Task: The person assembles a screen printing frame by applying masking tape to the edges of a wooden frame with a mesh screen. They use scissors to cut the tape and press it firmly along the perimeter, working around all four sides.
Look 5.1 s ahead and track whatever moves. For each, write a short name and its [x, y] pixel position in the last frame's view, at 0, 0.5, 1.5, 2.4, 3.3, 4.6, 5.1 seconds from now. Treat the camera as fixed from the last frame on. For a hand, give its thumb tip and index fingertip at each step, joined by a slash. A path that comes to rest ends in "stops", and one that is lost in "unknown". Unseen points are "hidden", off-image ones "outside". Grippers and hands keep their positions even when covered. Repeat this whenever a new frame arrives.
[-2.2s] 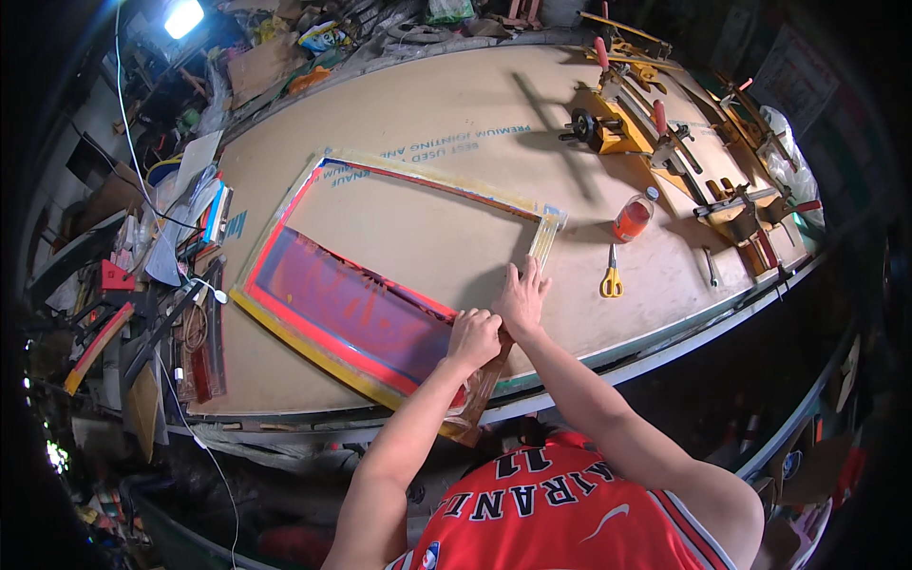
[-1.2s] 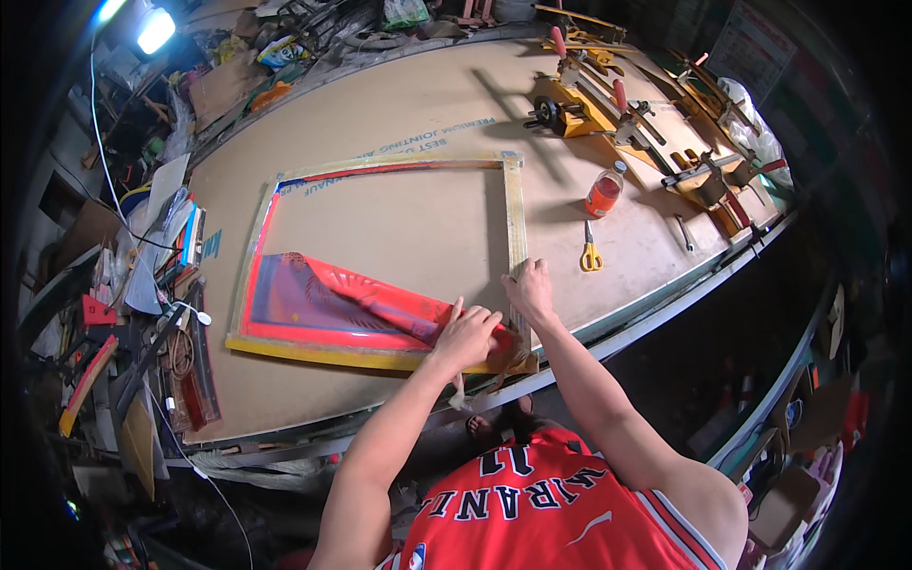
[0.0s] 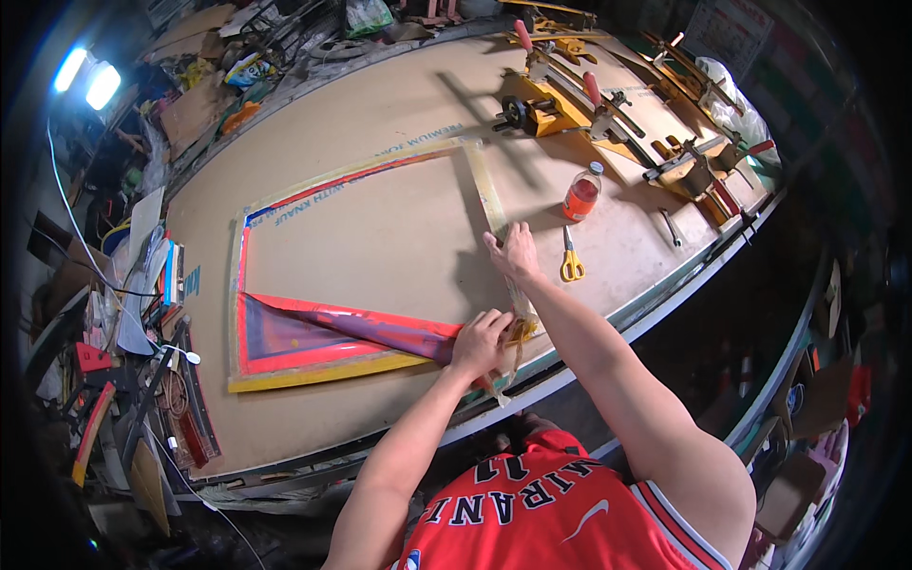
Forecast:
left hand: [504, 332]/[509, 328] [510, 327]/[522, 307] [523, 321]/[529, 321] [525, 330]/[524, 326] [525, 327]/[527, 327] [483, 349]/[484, 334] [501, 328]/[495, 320]
right hand: [492, 236]/[510, 228] [525, 331]/[536, 322] [532, 329]/[536, 323] [529, 337]/[534, 331] [533, 343]/[535, 336] [515, 347]/[528, 322] [536, 325]/[541, 302]

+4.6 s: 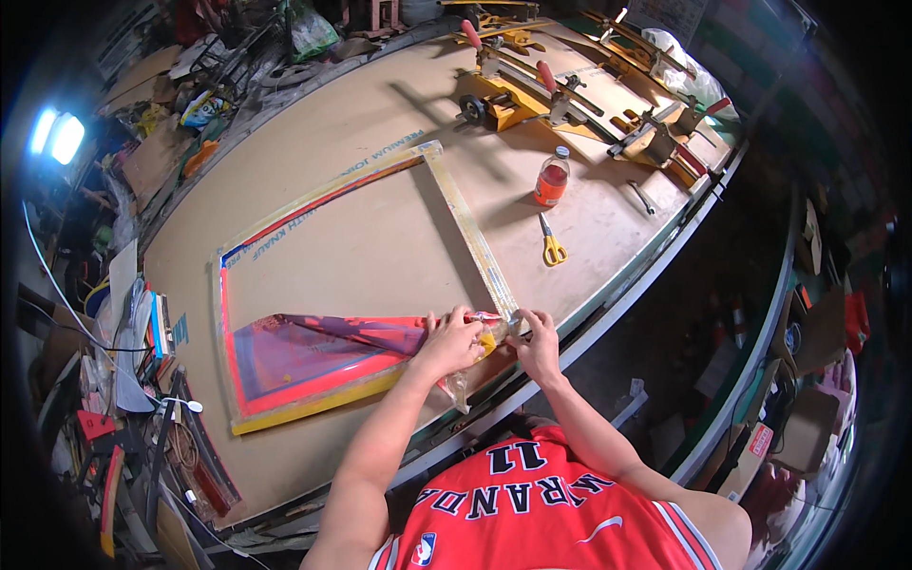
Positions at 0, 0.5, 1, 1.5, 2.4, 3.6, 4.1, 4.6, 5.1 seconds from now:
rectangular wooden screen frame: [356, 285] [351, 291] [352, 323] [357, 357] [357, 351] [359, 346] [357, 352] stops
red and purple mesh screen with tape: [342, 349] [339, 361] [363, 398] [387, 412] [383, 409] [385, 402] [384, 408] [384, 411] [376, 412]
left hand: [482, 346]/[480, 331] [496, 323]/[489, 316] [491, 276]/[481, 269] [468, 252]/[448, 243] [462, 259]/[461, 256] [464, 254]/[459, 249] [467, 254]/[466, 257] [465, 259]/[464, 259] [472, 262]/[469, 262]
right hand: [512, 339]/[520, 312] [529, 314]/[530, 291] [515, 258]/[510, 238] [492, 252]/[487, 238] [470, 251]/[468, 246] [483, 260]/[477, 250] [477, 256]/[478, 251] [480, 244]/[475, 243] [441, 230]/[461, 232]

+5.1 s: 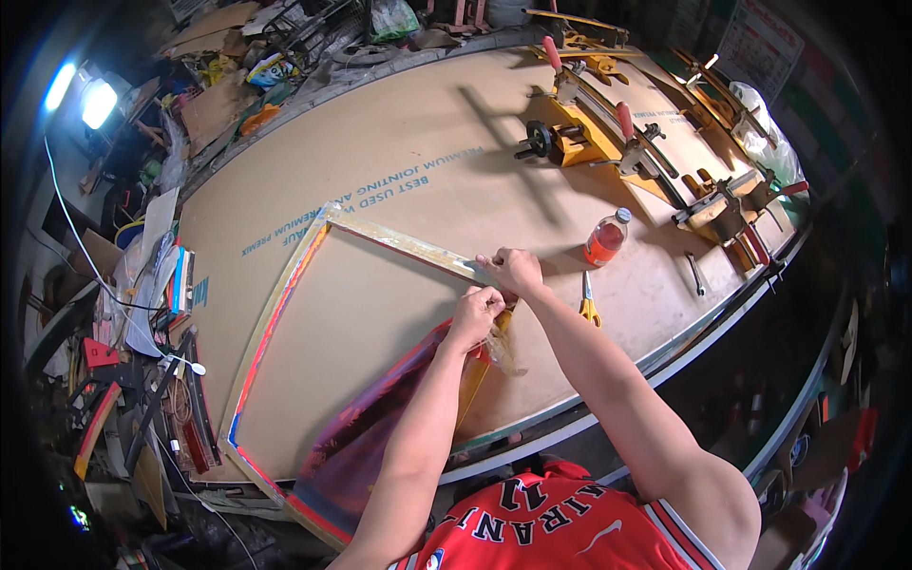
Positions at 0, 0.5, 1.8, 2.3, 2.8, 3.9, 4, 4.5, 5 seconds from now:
rectangular wooden screen frame: [363, 370] [364, 369] [350, 385] [379, 369] [378, 367] [368, 355] [370, 359] [368, 351] [372, 335]
red and purple mesh screen with tape: [368, 430] [372, 429] [369, 438] [393, 420] [397, 412] [366, 456] [366, 453] [376, 427] [393, 426]
left hand: [502, 305]/[499, 304] [502, 309]/[504, 307] [475, 371]/[478, 345] [515, 336]/[516, 334] [546, 317]/[533, 326] [428, 501]/[392, 454] [434, 483]/[405, 430] [473, 417]/[466, 415] [491, 388]/[485, 397]
right hand: [477, 263]/[499, 267] [474, 271]/[504, 269] [479, 303]/[510, 278] [529, 280]/[553, 254] [521, 279]/[544, 251] [517, 276]/[563, 252] [503, 305]/[555, 278] [487, 320]/[513, 290] [485, 288]/[505, 257]

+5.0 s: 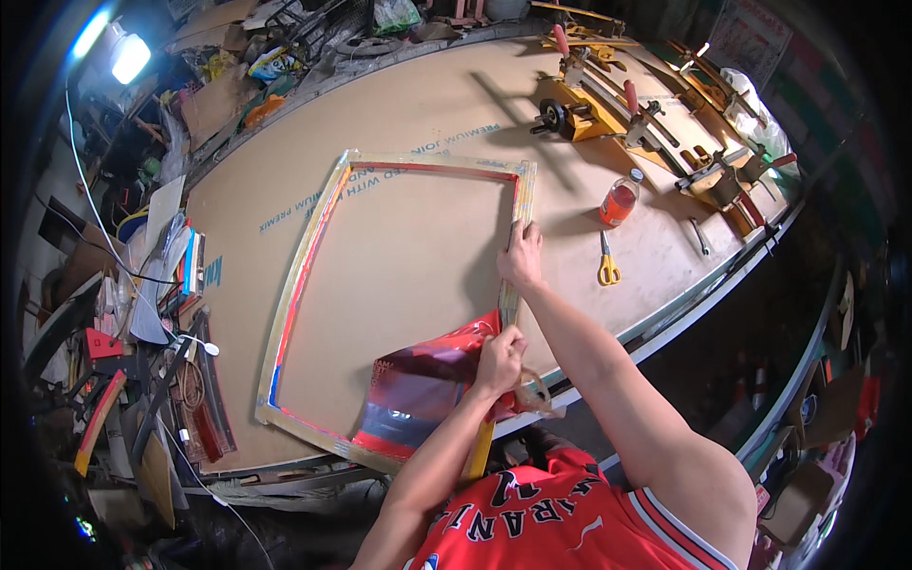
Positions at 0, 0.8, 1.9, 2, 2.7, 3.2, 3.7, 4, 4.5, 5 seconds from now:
rectangular wooden screen frame: [396, 302] [397, 296] [405, 280] [407, 280] [406, 280] [387, 273] [388, 275] [406, 265] [421, 250] [411, 258]
red and purple mesh screen with tape: [428, 385] [404, 390] [428, 365] [428, 363] [438, 377] [398, 416] [381, 377] [433, 340] [474, 318] [456, 330]
left hand: [524, 337]/[518, 349] [467, 412]/[447, 371] [506, 318]/[502, 323] [509, 315]/[503, 321] [514, 351]/[505, 357] [450, 470]/[436, 473] [432, 394]/[428, 378] [484, 370]/[492, 365] [533, 331]/[530, 319] [505, 282]/[488, 285]
right hand: [506, 252]/[523, 221] [517, 244]/[538, 226] [513, 293]/[518, 291] [501, 279]/[521, 275] [499, 261]/[521, 248] [474, 250]/[502, 240] [467, 314]/[498, 285] [494, 288]/[522, 258] [509, 273]/[530, 246] [553, 259]/[555, 247]

